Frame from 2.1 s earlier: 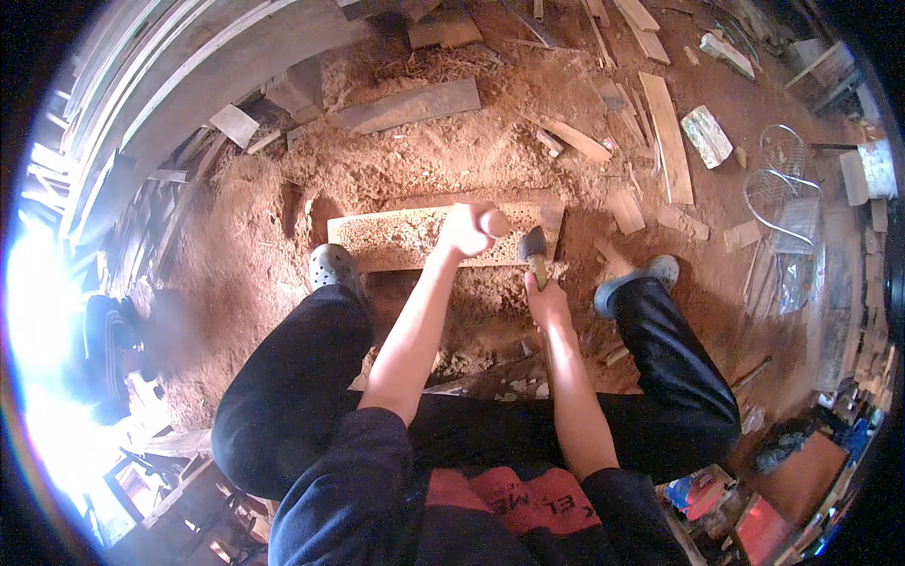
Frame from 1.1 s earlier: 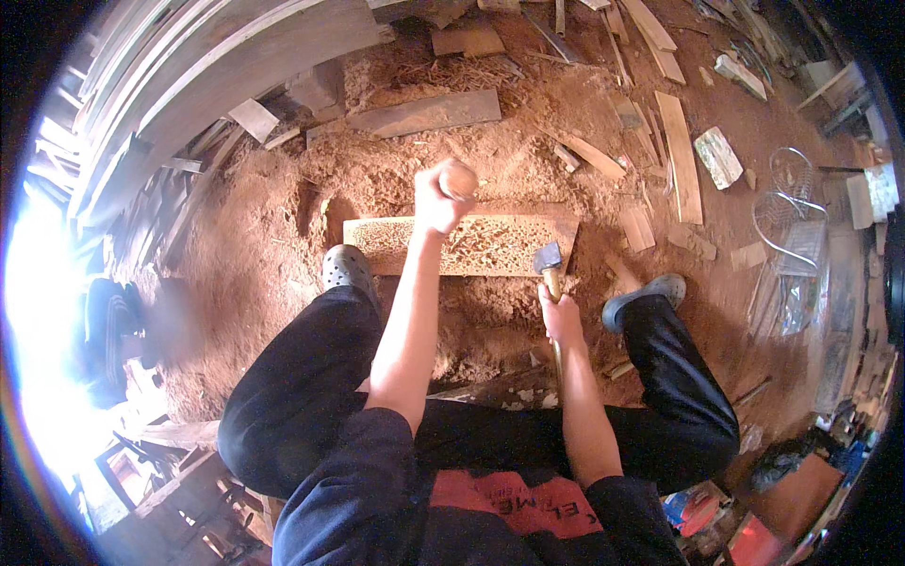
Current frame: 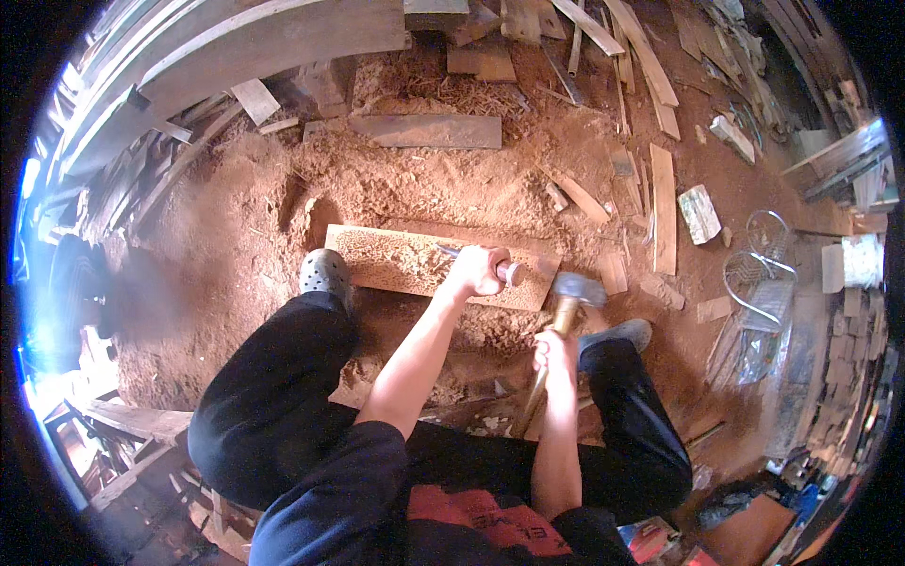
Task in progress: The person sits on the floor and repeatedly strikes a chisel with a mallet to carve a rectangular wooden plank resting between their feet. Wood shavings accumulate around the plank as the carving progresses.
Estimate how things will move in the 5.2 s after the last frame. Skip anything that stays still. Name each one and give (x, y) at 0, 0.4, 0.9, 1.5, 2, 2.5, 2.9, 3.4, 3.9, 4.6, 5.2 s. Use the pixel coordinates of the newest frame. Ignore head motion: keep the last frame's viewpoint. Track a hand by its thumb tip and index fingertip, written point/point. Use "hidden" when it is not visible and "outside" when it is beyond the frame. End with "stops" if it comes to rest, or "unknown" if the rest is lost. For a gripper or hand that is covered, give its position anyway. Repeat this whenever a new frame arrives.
wooden-handled chisel: (489, 266) (499, 259) (489, 261) (487, 273) (412, 222) (516, 291) (478, 260) (482, 260) (490, 244) (479, 249) (445, 225)
metal-headed mallet with wooden handle: (561, 325) (585, 338) (537, 305) (533, 317) (523, 322) (522, 332) (523, 322) (529, 323) (556, 303) (558, 308) (529, 322)
left hand: (501, 277)/(503, 262) (507, 271)/(507, 257) (503, 270)/(502, 260) (499, 287)/(505, 271) (422, 230)/(419, 225) (529, 311)/(533, 292) (492, 271)/(495, 257) (495, 270)/(499, 254) (499, 258)/(499, 241) (492, 259)/(493, 245) (457, 238)/(459, 229)
right hand: (541, 333)/(546, 332) (566, 316)/(577, 312) (523, 325)/(531, 327) (529, 339)/(534, 338) (516, 340)/(517, 348) (515, 340)/(516, 344) (515, 340)/(515, 348) (516, 341)/(518, 348) (535, 304)/(544, 305) (544, 327)/(550, 329) (522, 341)/(524, 346)

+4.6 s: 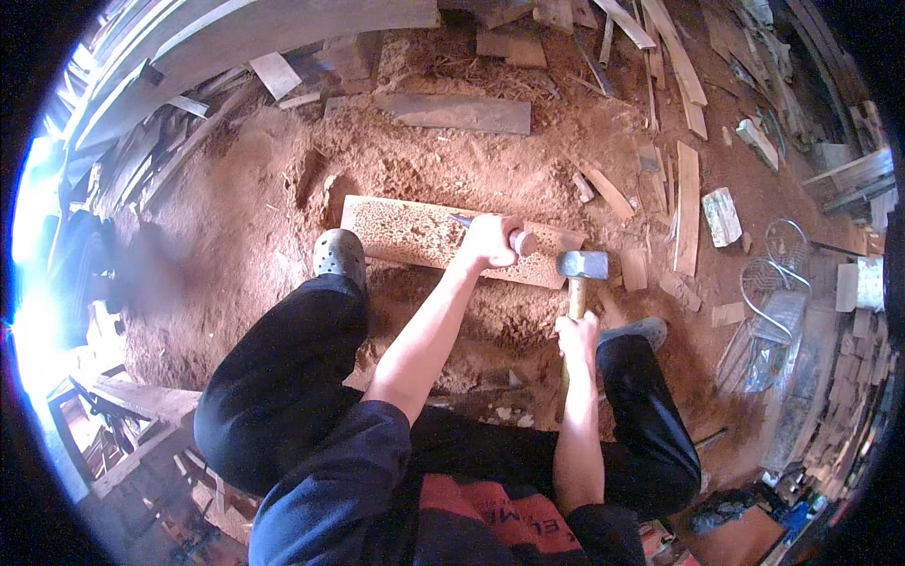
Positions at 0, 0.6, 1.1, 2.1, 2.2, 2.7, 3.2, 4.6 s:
wooden-handled chisel: (502, 236) (468, 210) (518, 266) (500, 263) (502, 264) (506, 247) (498, 243) (424, 210)
metal-headed mallet with wooden handle: (577, 301) (546, 313) (548, 316) (547, 322) (549, 319) (663, 348) (626, 329) (532, 311)
left hand: (515, 248)/(516, 233) (480, 224)/(482, 215) (531, 283)/(534, 270) (511, 277)/(519, 263) (510, 278)/(517, 263) (517, 258)/(523, 244) (505, 258)/(512, 241) (438, 221)/(435, 210)
right hand: (563, 320)/(568, 322) (538, 332)/(540, 337) (541, 334)/(539, 341) (530, 337)/(535, 342) (534, 336)/(539, 339) (664, 319)/(653, 332) (607, 301)/(614, 312) (527, 329)/(528, 338)

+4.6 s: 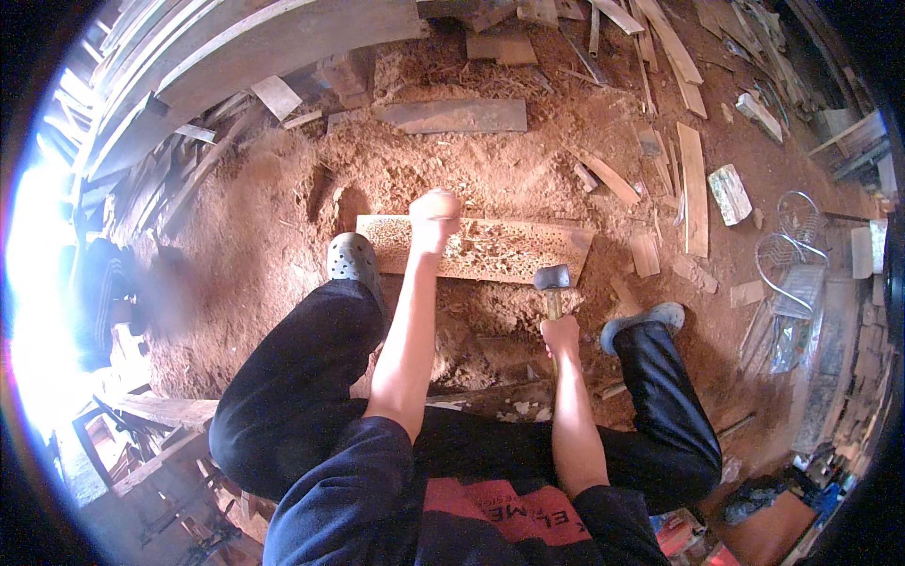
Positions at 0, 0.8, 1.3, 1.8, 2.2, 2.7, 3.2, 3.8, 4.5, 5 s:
wooden-handled chisel: (440, 208) (513, 231) (520, 231) (518, 225) (509, 221) (501, 239) (418, 198) (504, 250) (437, 203) (550, 258)
metal-headed mallet with wooden handle: (553, 306) (565, 309) (676, 321) (647, 313) (653, 306) (588, 300) (571, 305) (563, 304) stops
left hand: (454, 218)/(451, 208) (523, 245)/(524, 225) (534, 241)/(533, 225) (528, 236)/(530, 222) (515, 233)/(517, 219) (510, 258)/(514, 237) (433, 205)/(429, 192) (516, 261)/(517, 248) (455, 206)/(448, 202) (565, 274)/(569, 254)
right hand: (548, 324)/(550, 333) (546, 322)/(555, 328) (648, 296)/(663, 297) (629, 285)/(642, 285) (630, 278)/(646, 277) (565, 318)/(573, 320) (563, 325)/(563, 334) (551, 322)/(555, 329) (546, 315)/(557, 319) (547, 314)/(563, 316)

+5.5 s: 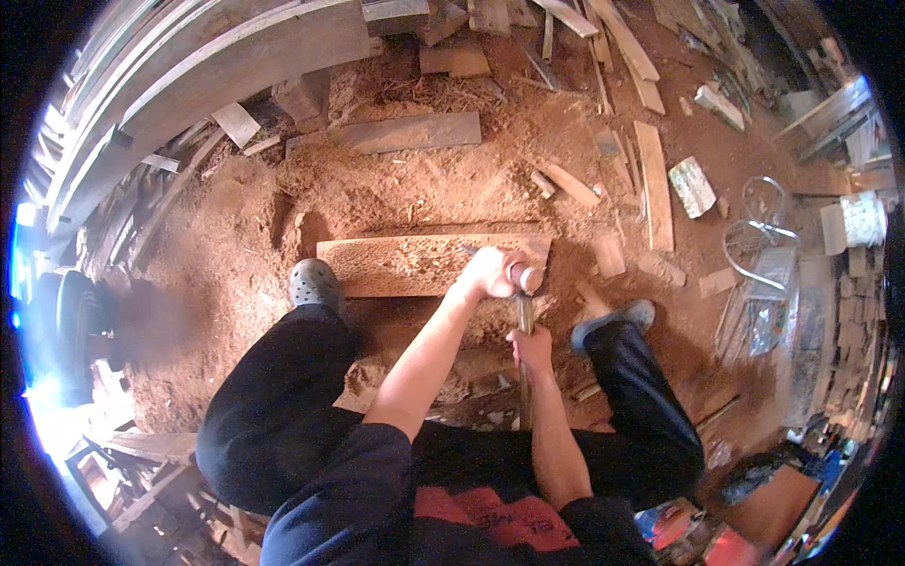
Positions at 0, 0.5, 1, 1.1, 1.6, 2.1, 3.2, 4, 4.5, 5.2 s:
wooden-handled chisel: (506, 269) (515, 255) (502, 253) (503, 254) (503, 270) (387, 222) (495, 265) (495, 258) (489, 257) (475, 256)
metal-headed mallet with wooden handle: (525, 317) (601, 326) (546, 297) (560, 305) (540, 316) (527, 322) (616, 321) (632, 334) (554, 315) (526, 313)
left hand: (518, 287)/(522, 266) (526, 266)/(527, 252) (517, 269)/(520, 255) (511, 264)/(513, 251) (507, 285)/(517, 271) (407, 231)/(398, 218) (501, 277)/(508, 261) (500, 273)/(506, 257) (493, 273)/(504, 256) (482, 273)/(487, 256)
right hand: (518, 330)/(523, 334) (570, 316)/(580, 317) (547, 309)/(558, 310) (545, 319)/(559, 320) (532, 336)/(536, 337) (525, 341)/(527, 343) (587, 326)/(602, 320) (596, 314)/(607, 314) (536, 331)/(543, 335) (522, 336)/(524, 338)

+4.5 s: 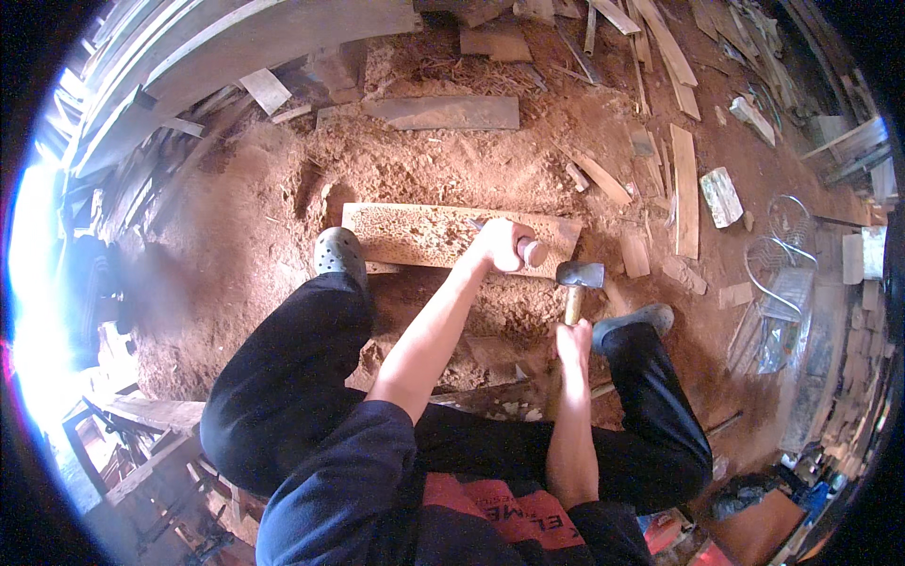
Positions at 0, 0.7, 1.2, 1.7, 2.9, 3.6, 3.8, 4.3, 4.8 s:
wooden-handled chisel: (516, 245) (502, 242) (396, 216) (458, 221) (511, 250) (515, 249) (518, 251) (509, 245) (505, 237)
metal-headed mallet with wooden handle: (573, 308) (546, 304) (547, 305) (542, 305) (545, 306) (588, 306) (684, 348) (683, 344) (582, 301)
left hand: (519, 262)/(530, 245) (508, 261)/(514, 244) (408, 224)/(399, 211) (473, 233)/(473, 227) (513, 266)/(525, 248) (521, 263)/(528, 249) (524, 259)/(530, 246) (514, 255)/(522, 240) (511, 250)/(518, 235)
right hand: (554, 324)/(560, 328) (540, 327)/(541, 330) (542, 323)/(542, 328) (536, 325)/(538, 327) (539, 325)/(539, 331) (564, 309)/(571, 312) (677, 324)/(682, 328) (667, 319)/(678, 328) (563, 317)/(567, 321)

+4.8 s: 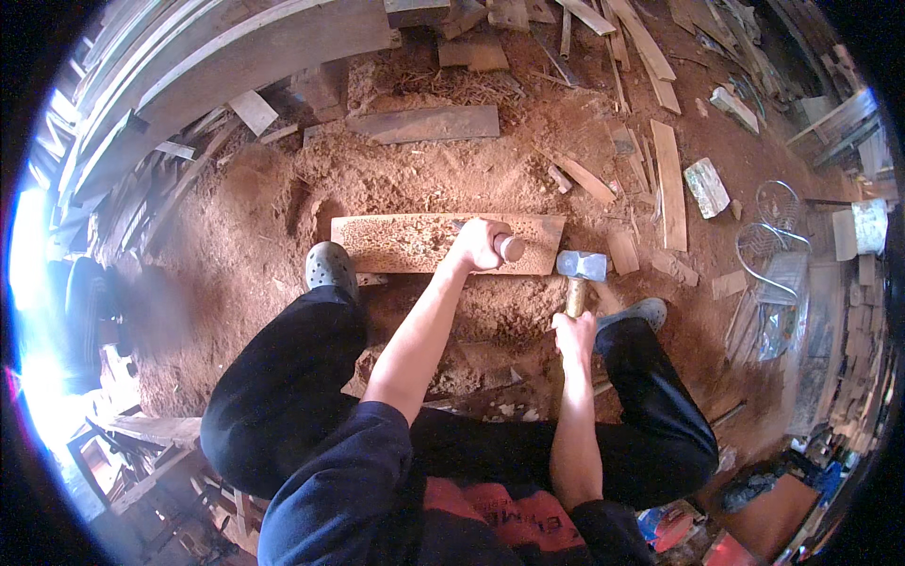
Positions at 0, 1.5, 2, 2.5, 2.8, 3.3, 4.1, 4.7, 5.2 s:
wooden-handled chisel: (495, 242) (437, 221) (422, 220) (412, 218) (403, 218) (390, 216) (336, 237) (424, 253) (483, 265)
metal-headed mallet with wooden handle: (575, 301) (571, 305) (569, 303) (569, 302) (568, 302) (557, 297) stops
carved rectangular wooden plank: (444, 243) (444, 243) (444, 243) (444, 243) (444, 243) (444, 243) (449, 262) stops
left hand: (502, 254)/(508, 239) (446, 235)/(451, 228) (434, 239)/(435, 221) (422, 236)/(421, 215) (409, 232)/(409, 214) (405, 229)/(394, 226) (353, 241)/(344, 250) (459, 248)/(457, 227) (499, 264)/(491, 233)
right hand: (557, 318)/(561, 323) (556, 325)/(564, 329) (552, 323)/(560, 326) (554, 321)/(563, 323) (549, 315)/(554, 316) (542, 294)/(547, 292) (541, 297)/(545, 301) (546, 294)/(545, 296) (538, 299)/(534, 304)

